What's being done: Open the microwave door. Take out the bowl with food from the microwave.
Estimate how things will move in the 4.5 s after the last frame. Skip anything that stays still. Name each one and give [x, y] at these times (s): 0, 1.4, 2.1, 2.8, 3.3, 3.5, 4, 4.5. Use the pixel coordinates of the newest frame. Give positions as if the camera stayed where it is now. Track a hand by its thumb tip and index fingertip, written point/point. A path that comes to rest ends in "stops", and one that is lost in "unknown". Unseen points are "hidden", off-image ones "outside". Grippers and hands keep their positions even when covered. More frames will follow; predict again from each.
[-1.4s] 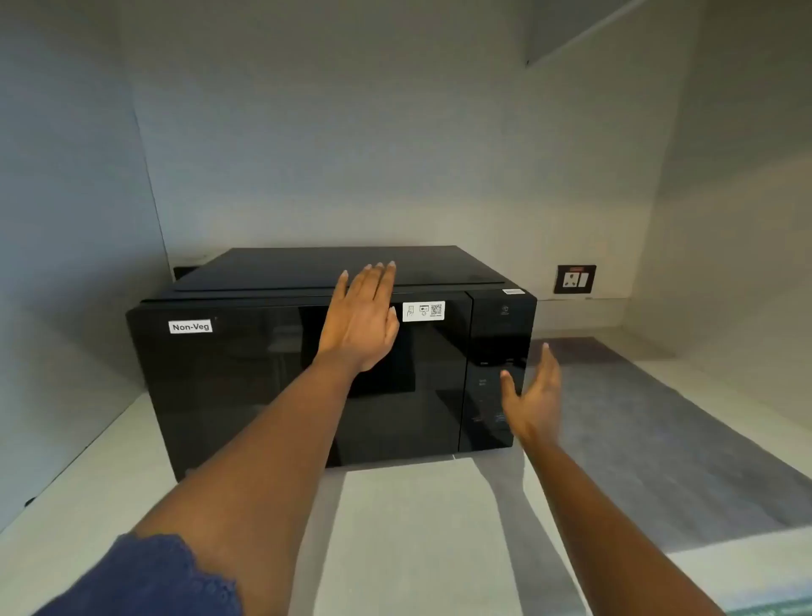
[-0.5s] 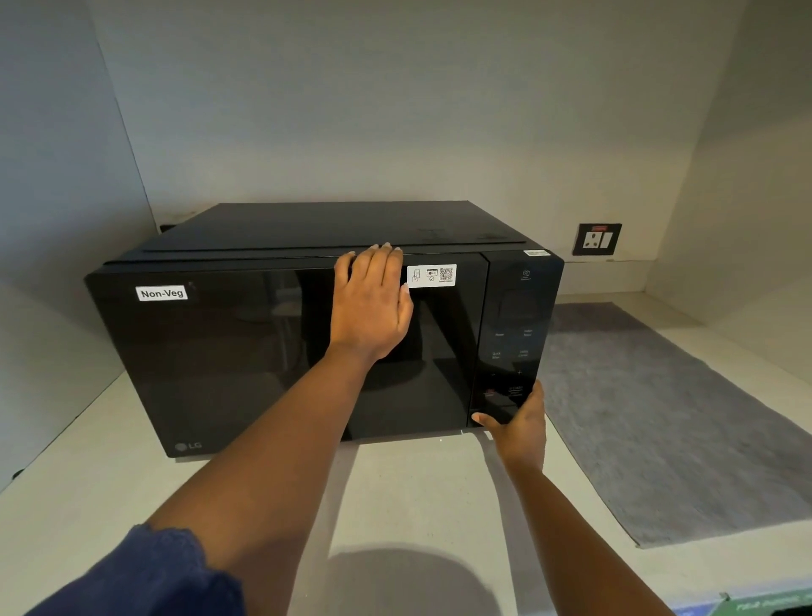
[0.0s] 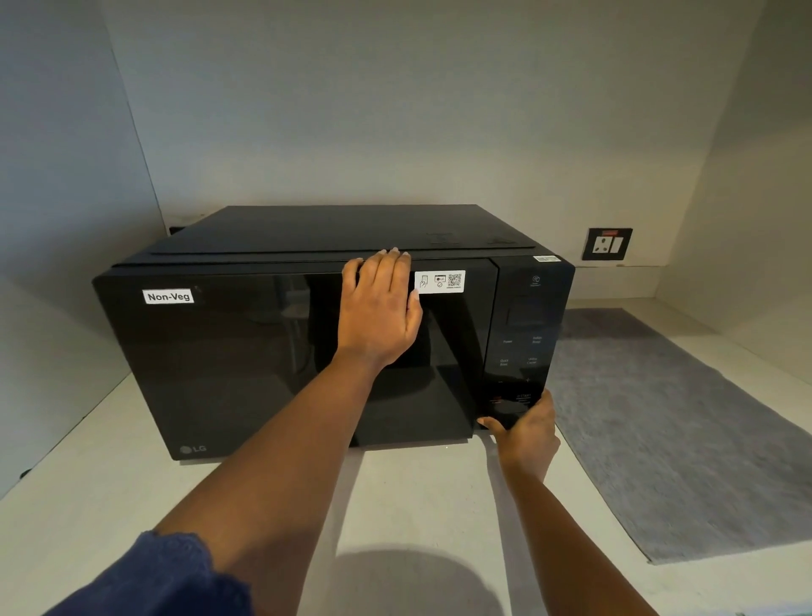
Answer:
black microwave door: [307, 363] [306, 396] [263, 494] outside [60, 483] stops
glass bowl of orange food: hidden hidden [344, 351] [344, 351] [344, 351] [344, 351] [344, 351] [326, 344]
left hand: [414, 292]/[398, 265] [404, 302]/[399, 296] [289, 321]/[259, 335] [105, 415]/[76, 340] [179, 338]/[142, 324] [269, 372]/[245, 358] [272, 348]/[264, 340] [286, 334]/[289, 332]
right hand: [479, 416]/[532, 391] [491, 304]/[475, 285] [454, 549]/[371, 444] outside [223, 506]/[197, 430] [330, 414]/[324, 375] [374, 336]/[369, 337] [354, 315]/[353, 324]

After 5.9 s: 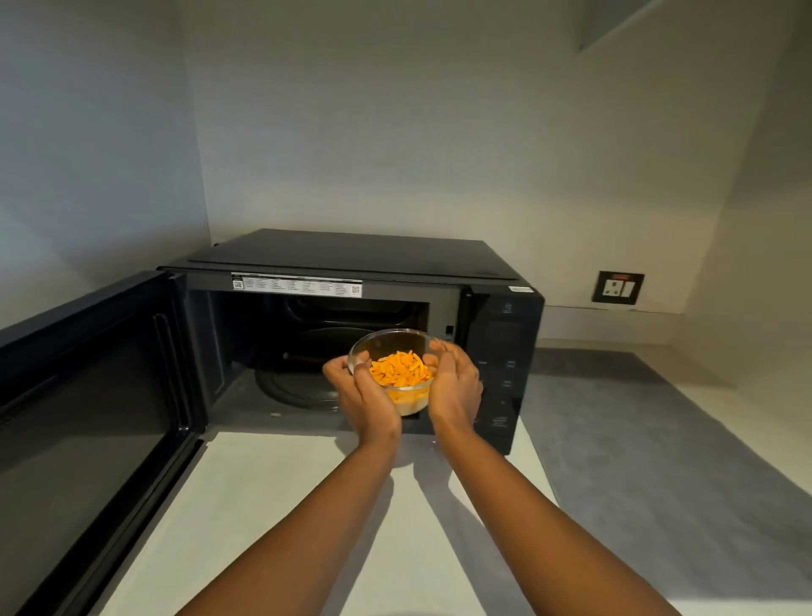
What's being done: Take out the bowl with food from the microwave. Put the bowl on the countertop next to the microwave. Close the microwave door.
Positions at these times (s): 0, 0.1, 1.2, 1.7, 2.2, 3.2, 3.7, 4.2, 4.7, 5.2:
black microwave door: [82, 438] [82, 438] [82, 438] [82, 438] [82, 438] [82, 438] [82, 438] [40, 491] [75, 500] [228, 475]
glass bowl of orange food: [398, 371] [438, 378] [676, 430] [665, 449] [660, 454] [645, 456] stops
left hand: [355, 353]/[357, 357] [390, 354]/[389, 348] [637, 411]/[630, 399] [623, 436]/[623, 422] [621, 439]/[619, 426] [518, 355]/[508, 325] [204, 288]/[192, 258] [47, 282]/[50, 301] [70, 308]/[77, 300] [192, 299]/[157, 293]
right hand: [449, 347]/[434, 341] [482, 354]/[463, 346] [733, 442]/[716, 427] [722, 466]/[711, 450] [709, 468]/[695, 452] [578, 349]/[557, 332] [295, 322]/[271, 306] outside [9, 372]/outside [163, 356]/[165, 344]

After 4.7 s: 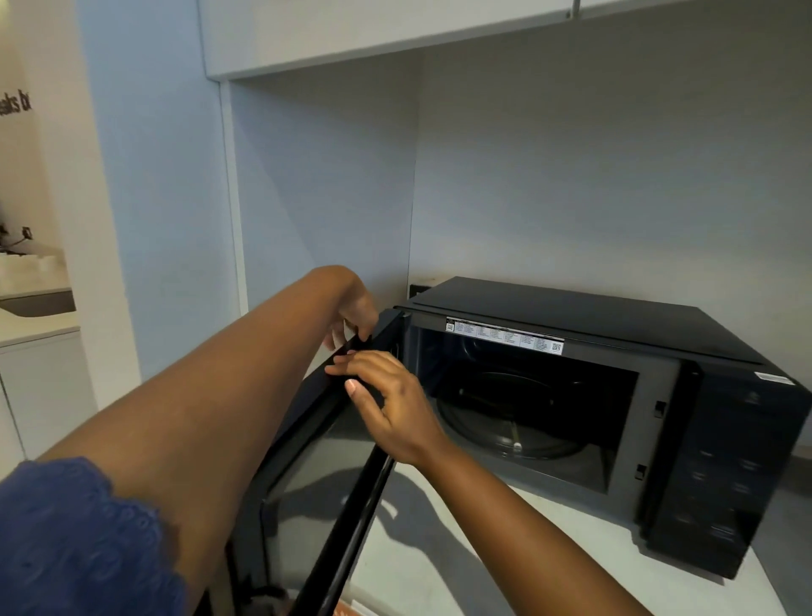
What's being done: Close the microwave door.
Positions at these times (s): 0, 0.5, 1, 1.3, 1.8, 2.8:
black microwave door: [324, 470] [427, 487] [492, 447] [502, 437] [499, 414] [506, 410]
left hand: [360, 334]/[356, 327] [434, 339]/[406, 330] [479, 347]/[470, 323] [517, 325]/[508, 296] [548, 364]/[532, 315] [550, 363]/[530, 318]
right hand: [349, 375]/[329, 367] [434, 384]/[427, 373] [547, 402]/[521, 352] [555, 388]/[570, 323] [567, 369]/[594, 336] [569, 358]/[596, 340]

